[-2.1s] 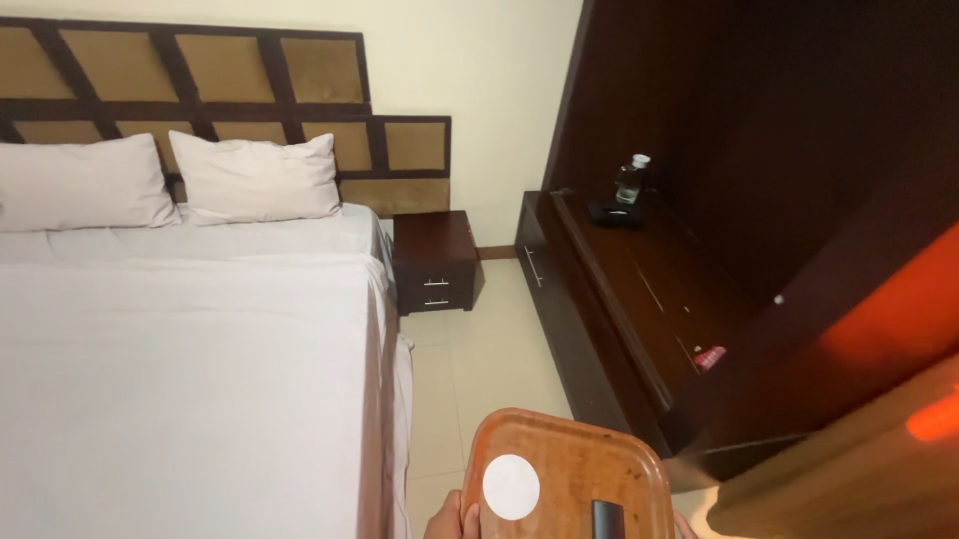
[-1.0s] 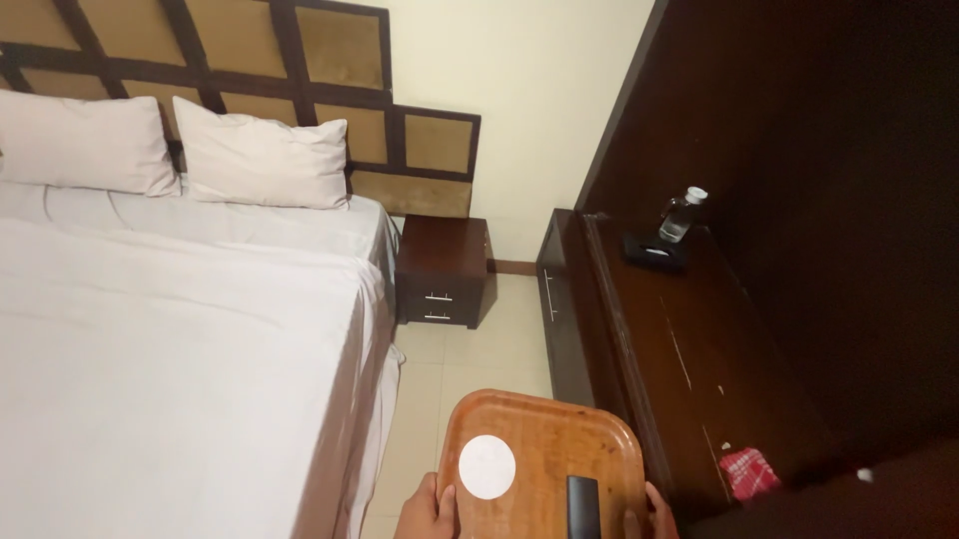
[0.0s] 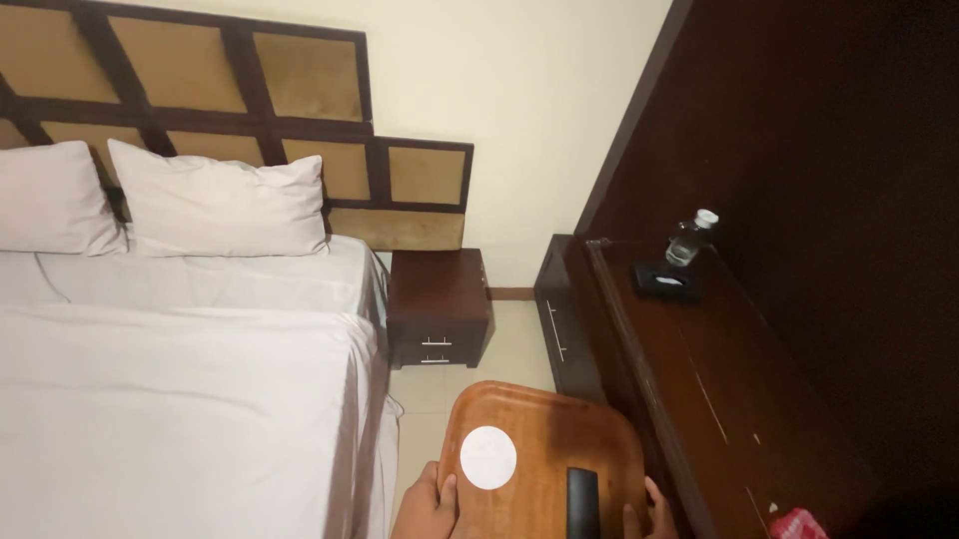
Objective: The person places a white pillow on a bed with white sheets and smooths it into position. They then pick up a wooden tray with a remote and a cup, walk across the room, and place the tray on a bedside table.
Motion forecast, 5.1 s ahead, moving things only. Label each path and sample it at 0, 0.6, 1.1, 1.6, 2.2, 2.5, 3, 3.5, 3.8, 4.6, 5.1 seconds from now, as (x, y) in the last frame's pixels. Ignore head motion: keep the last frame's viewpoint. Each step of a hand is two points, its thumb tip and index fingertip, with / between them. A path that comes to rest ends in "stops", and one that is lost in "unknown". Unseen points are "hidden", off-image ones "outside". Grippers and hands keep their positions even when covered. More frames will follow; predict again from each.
wooden tray: (542, 472) (580, 402) (549, 360) (498, 314) (512, 287) (526, 263) (505, 240) (468, 223) (457, 235) (448, 268) (445, 275)
black remote control: (583, 508) (616, 435) (583, 393) (529, 354) (543, 322) (554, 294) (533, 269) (493, 256) (484, 267) (471, 296) (466, 302)
round white coaster: (487, 457) (530, 393) (504, 352) (460, 300) (476, 278) (488, 262) (471, 239) (437, 219) (429, 231) (425, 267) (423, 274)
left hand: (452, 475)/(449, 475) (504, 409)/(501, 416) (478, 365)/(476, 371) (432, 310)/(430, 315) (450, 286)/(449, 288) (467, 274)/(464, 281) (452, 251)/(448, 262) (418, 241)/(413, 245) (412, 262)/(405, 267) (411, 292)/(406, 298) (411, 296)/(404, 298)
right hand: (629, 499)/(647, 477) (648, 427)/(661, 407) (619, 390)/(634, 369) (569, 355)/(586, 345) (578, 326)/(590, 313) (583, 295)/(593, 280) (561, 267)/(569, 256) (522, 249)/(531, 244) (510, 254)/(518, 249) (493, 292)/(498, 288) (489, 303)/(492, 296)

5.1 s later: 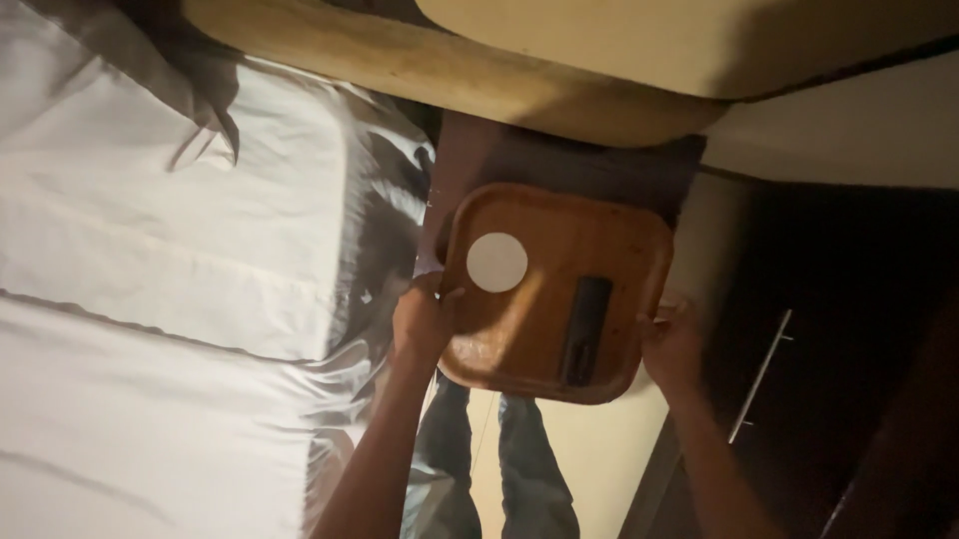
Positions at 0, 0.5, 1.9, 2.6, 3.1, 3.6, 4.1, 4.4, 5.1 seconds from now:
wooden tray: (551, 293) (545, 261) (555, 232) stops
black remote control: (584, 331) (574, 300) (566, 277) (600, 272) (591, 264) (604, 264) (611, 274) stops
round white coaster: (496, 262) (494, 234) (494, 200) stops
left hand: (459, 289)/(444, 277) (460, 263)/(451, 253) (558, 286)/(539, 265) (607, 292)/(586, 257) (600, 287)/(587, 258) (613, 306)/(606, 287) (711, 428)/(726, 384) outside outside
right hand: (641, 316)/(658, 294) (625, 290)/(653, 267) (550, 312)/(575, 294) (550, 319)/(585, 294) (577, 318)/(593, 298) (635, 331)/(647, 312) (794, 421)/(823, 384) outside outside

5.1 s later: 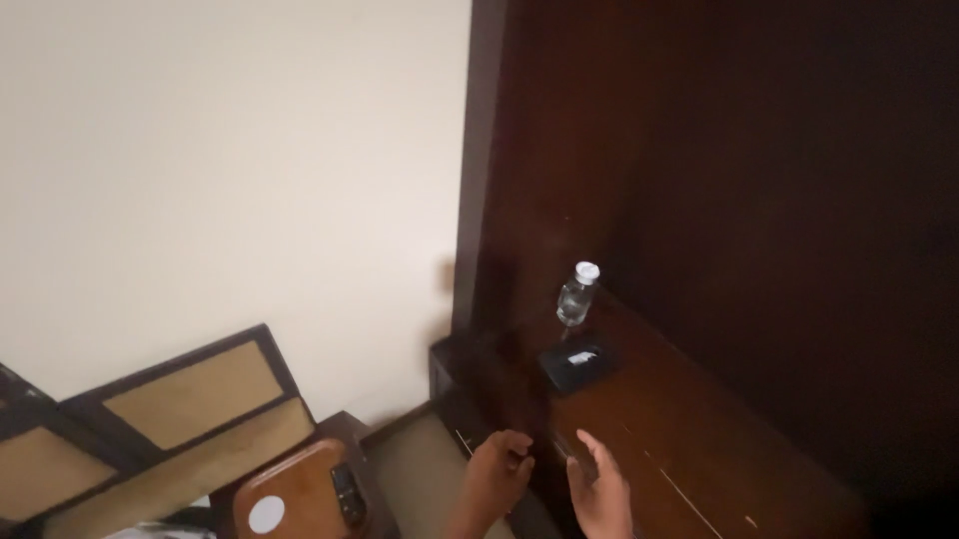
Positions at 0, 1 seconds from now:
left hand: (529, 462)/(524, 442) (569, 444)/(569, 424)
right hand: (574, 463)/(582, 431) (616, 461)/(648, 428)

